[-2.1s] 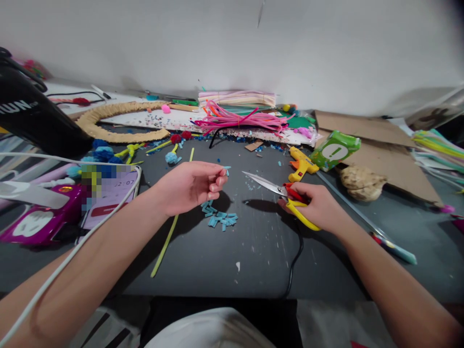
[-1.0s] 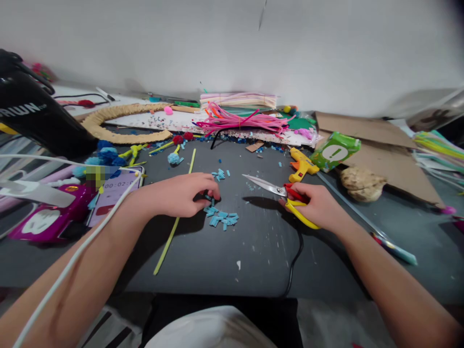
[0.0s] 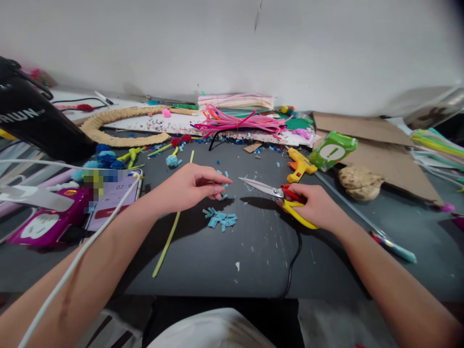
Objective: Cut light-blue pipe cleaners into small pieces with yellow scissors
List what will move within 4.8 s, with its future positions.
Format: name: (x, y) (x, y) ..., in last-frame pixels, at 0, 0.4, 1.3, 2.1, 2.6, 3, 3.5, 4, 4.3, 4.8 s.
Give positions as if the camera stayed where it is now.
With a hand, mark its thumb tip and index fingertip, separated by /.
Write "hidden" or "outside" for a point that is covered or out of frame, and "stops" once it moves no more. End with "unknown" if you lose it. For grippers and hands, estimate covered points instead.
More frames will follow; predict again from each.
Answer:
yellow and red scissors: (281, 194) (281, 187) (275, 191) (281, 188) (288, 181) (289, 181) (291, 183) (289, 186) (284, 191) (279, 193)
small light-blue pipe cleaner piece: (224, 196) (250, 196) (258, 203) (260, 202) (264, 197) (264, 197) (263, 199) (262, 200) (249, 188) (229, 175)
left hand: (227, 189)/(231, 185) (252, 199)/(252, 190) (257, 208)/(263, 202) (257, 203)/(255, 207) (253, 181)/(256, 178) (250, 179)/(244, 184) (260, 200)/(260, 193) (264, 204)/(261, 208) (248, 191)/(246, 194) (219, 178)/(224, 180)
right hand: (284, 205)/(294, 205) (264, 206)/(276, 199) (260, 206)/(270, 201) (263, 207)/(276, 199) (267, 199)/(280, 195) (269, 200)/(282, 194) (267, 204)/(281, 197) (266, 206)/(279, 199) (268, 206)/(284, 198) (273, 210)/(288, 205)

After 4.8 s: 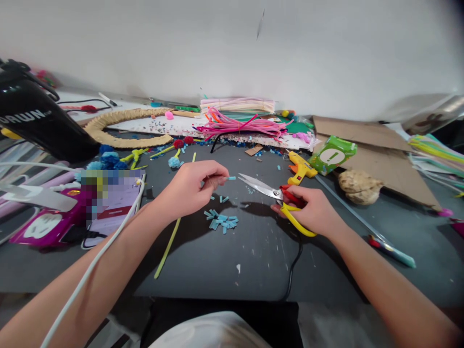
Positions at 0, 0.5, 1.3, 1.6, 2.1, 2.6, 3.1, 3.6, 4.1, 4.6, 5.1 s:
left hand: (222, 180)/(226, 182) (219, 181)/(228, 183) (218, 184)/(229, 186) (215, 185)/(228, 188) (214, 186)/(227, 188) (215, 186)/(228, 188) (219, 184)/(228, 187) stops

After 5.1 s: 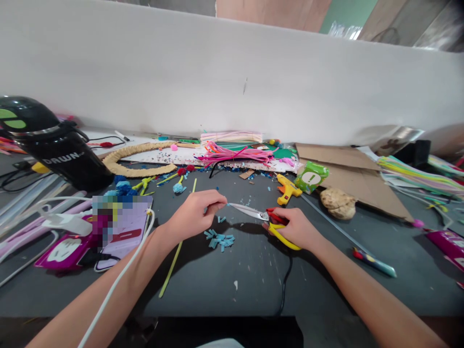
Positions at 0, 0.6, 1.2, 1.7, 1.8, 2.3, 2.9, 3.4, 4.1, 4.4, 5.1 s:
yellow and red scissors: (267, 217) (268, 218) (267, 217) (268, 217) (268, 217) (268, 217) (267, 217) (270, 215) (273, 214) (271, 215) (271, 209)
small light-blue pipe cleaner piece: (228, 204) (228, 204) (227, 204) (228, 205) (228, 206) (229, 206) (229, 205) (230, 205) (254, 226) stops
left hand: (217, 206)/(226, 208) (224, 206)/(225, 209) (229, 206)/(226, 212) (229, 207)/(226, 212) (229, 207)/(226, 213) (230, 207)/(227, 211) (229, 207)/(227, 212) (230, 207)/(227, 212) (253, 227)/(252, 233) (252, 228)/(251, 234) (249, 228)/(252, 231)
right hand: (267, 226)/(279, 227) (266, 228)/(280, 227) (269, 227)/(278, 227) (268, 228)/(280, 227) (268, 228)/(280, 227) (268, 226)/(278, 228) (267, 228)/(280, 227) (267, 225)/(281, 225) (258, 233)/(262, 224) (256, 233)/(262, 225) (258, 231)/(268, 223)

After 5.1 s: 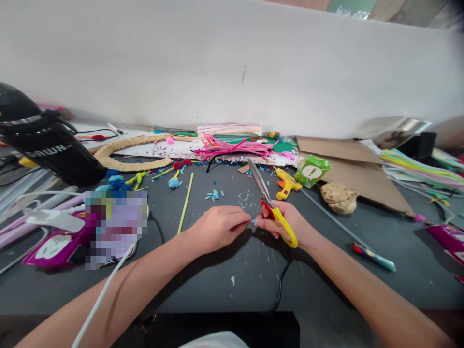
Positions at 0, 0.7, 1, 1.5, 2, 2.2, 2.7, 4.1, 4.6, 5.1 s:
small light-blue pipe cleaner piece: (253, 221) (228, 199) stops
left hand: (246, 223)/(250, 226) (227, 203)/(226, 206) (223, 202)/(224, 206) (213, 204)/(224, 207) (214, 204)/(224, 208) (219, 203)/(224, 206) (217, 204)/(223, 207) (214, 205)/(224, 207) (220, 202)/(225, 204) (223, 203)/(226, 205)
right hand: (256, 226)/(266, 218) (268, 220)/(280, 217) (270, 220)/(278, 218) (269, 221)/(278, 220) stops

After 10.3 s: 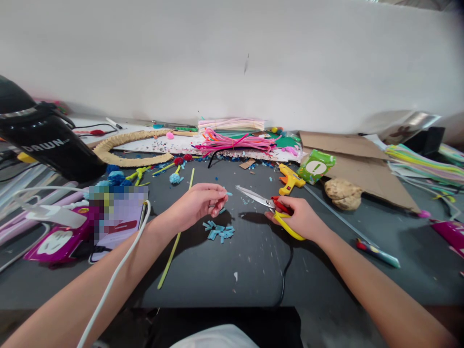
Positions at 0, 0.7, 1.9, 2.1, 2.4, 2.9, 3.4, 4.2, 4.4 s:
small light-blue pipe cleaner piece: (229, 194) (227, 192) (231, 199) (231, 199) (232, 196) (253, 214) (256, 219) stops
left hand: (228, 195)/(225, 201) (226, 190)/(224, 198) (230, 197)/(225, 207) (230, 197)/(225, 206) (229, 196)/(227, 204) (238, 216)/(244, 217) (241, 220)/(248, 220) (244, 221)/(250, 222) (252, 221)/(252, 218)
right hand: (268, 218)/(285, 215) (273, 219)/(281, 216) (280, 220)/(280, 218) (280, 219)/(281, 218) (272, 214)/(285, 214) (258, 221)/(268, 220) (259, 222)/(270, 216) stops

